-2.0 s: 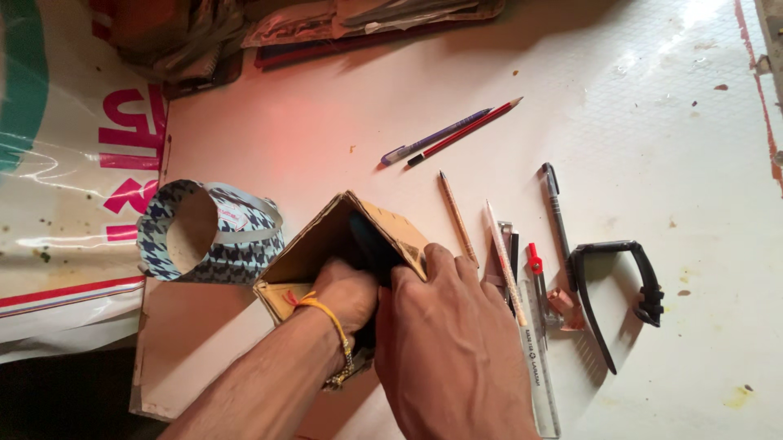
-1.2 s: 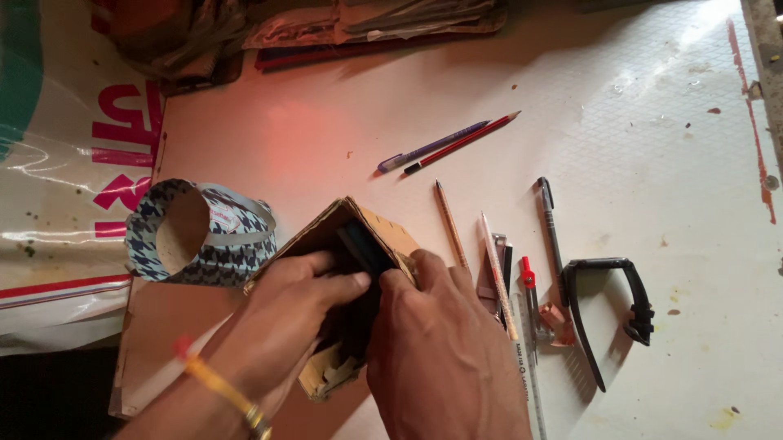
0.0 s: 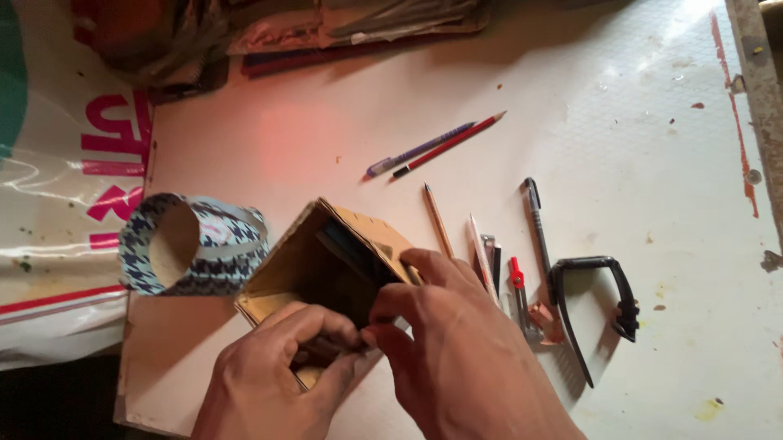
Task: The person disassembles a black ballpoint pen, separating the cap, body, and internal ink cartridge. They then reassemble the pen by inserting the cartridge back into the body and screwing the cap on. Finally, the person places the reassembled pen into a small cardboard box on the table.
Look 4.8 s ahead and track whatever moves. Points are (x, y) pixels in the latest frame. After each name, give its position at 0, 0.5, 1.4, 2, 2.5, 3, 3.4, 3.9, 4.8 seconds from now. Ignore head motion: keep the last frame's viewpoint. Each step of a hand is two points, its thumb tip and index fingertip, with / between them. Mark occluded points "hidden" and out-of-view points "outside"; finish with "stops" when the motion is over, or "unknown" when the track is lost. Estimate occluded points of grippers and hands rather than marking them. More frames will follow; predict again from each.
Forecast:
left hand: (359, 361)/(354, 338) (371, 357)/(375, 330) (367, 344)/(355, 334) (360, 344)/(363, 320) (358, 365)/(354, 321) (333, 379)/(331, 346) (341, 372)/(327, 355) (345, 360)/(340, 327) (359, 352)/(352, 310)
right hand: (390, 335)/(383, 325) (390, 341)/(399, 318) (378, 293)/(415, 352) (366, 294)/(370, 338) (357, 296)/(389, 377) (350, 318)/(363, 359) (345, 321)/(375, 370) (361, 297)/(394, 348) (365, 297)/(395, 337)

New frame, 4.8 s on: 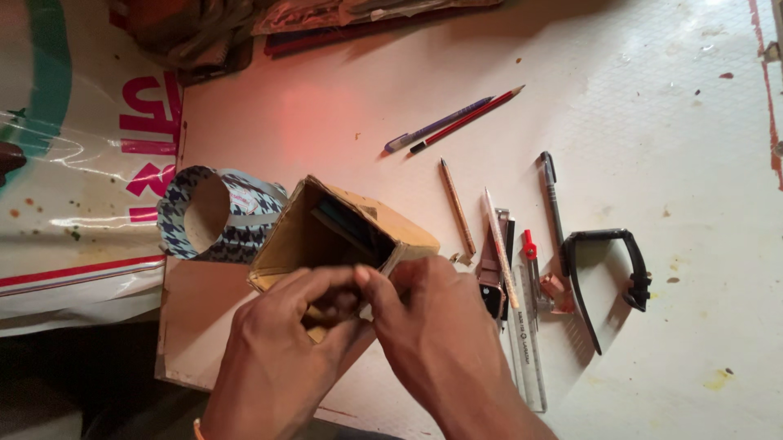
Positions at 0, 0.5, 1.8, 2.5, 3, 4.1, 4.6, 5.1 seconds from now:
left hand: (358, 319)/(353, 281) (365, 299)/(369, 273) (358, 337)/(353, 316) (353, 326)/(349, 303) (352, 330)/(354, 316) (333, 348)/(331, 333) (328, 340)/(333, 317) (341, 328)/(336, 289)
right hand: (364, 268)/(393, 307) (367, 259)/(382, 301) (373, 289)/(385, 331) (370, 252)/(396, 279) (374, 260)/(383, 298) (375, 263)/(384, 315) (373, 253)/(396, 304) (376, 243)/(418, 286)

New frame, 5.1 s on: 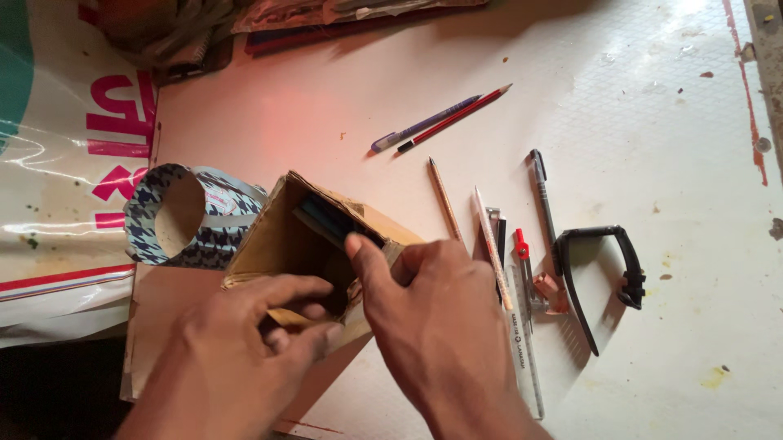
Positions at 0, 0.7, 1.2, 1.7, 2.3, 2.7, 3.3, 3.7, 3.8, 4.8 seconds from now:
small open cardboard box: (321, 249) (317, 250) (318, 253) (314, 257) (306, 261) (312, 250) (320, 285) (320, 273) (326, 264) (324, 212)
left hand: (323, 332)/(317, 290) (347, 311)/(348, 292) (346, 302)/(335, 300) (333, 321)/(326, 303) (328, 326)/(327, 292) (316, 323)/(334, 298) (334, 279)/(338, 256) (273, 231)/(266, 203) (257, 228)/(253, 210) (278, 247)/(216, 180)
right hand: (360, 237)/(407, 284) (367, 236)/(372, 320) (355, 261)/(379, 302) (350, 267)/(373, 324) (355, 259)/(402, 212) (359, 281)/(387, 256) (407, 281)/(398, 255) (388, 314)/(391, 294) (399, 291)/(408, 276) (423, 270)/(422, 263)

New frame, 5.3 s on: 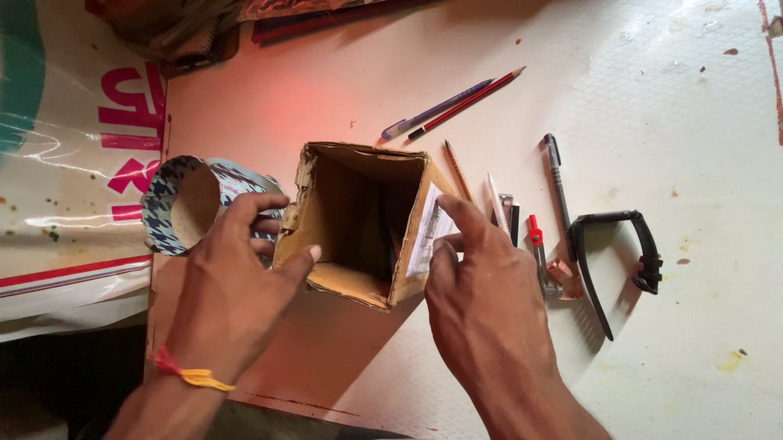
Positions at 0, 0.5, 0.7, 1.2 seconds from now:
small open cardboard box: (365, 224) (371, 239) stops
left hand: (313, 247)/(282, 211) (308, 241)/(300, 254) (304, 239)/(302, 249) (328, 218)/(290, 202)
right hand: (449, 244)/(449, 198) (433, 209)/(435, 244) (406, 225)/(446, 229) (415, 227)/(451, 226)

